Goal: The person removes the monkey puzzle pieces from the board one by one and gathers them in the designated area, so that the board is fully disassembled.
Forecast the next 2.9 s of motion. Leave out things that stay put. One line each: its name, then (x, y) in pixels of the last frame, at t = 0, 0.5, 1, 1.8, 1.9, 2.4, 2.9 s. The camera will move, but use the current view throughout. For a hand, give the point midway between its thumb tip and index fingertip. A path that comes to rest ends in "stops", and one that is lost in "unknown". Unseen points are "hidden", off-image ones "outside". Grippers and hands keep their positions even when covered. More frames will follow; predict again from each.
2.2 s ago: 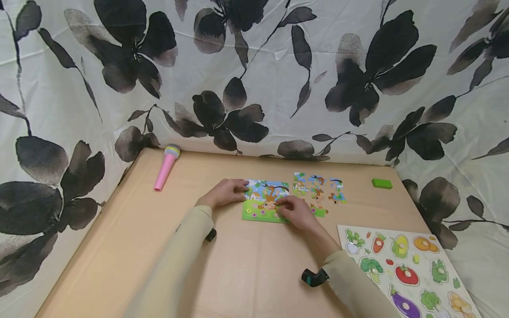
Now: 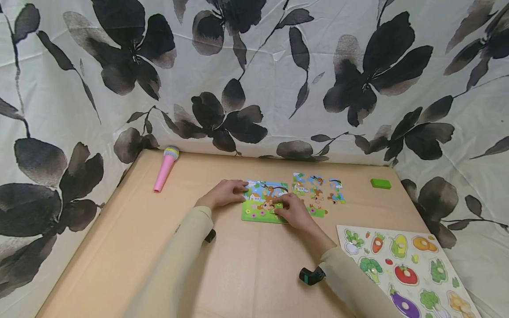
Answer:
green monkey jigsaw piece: (278, 206) (283, 205) (307, 204) (337, 213) stops
right hand: (272, 208) (278, 203) (306, 204) (338, 212) (339, 213) stops

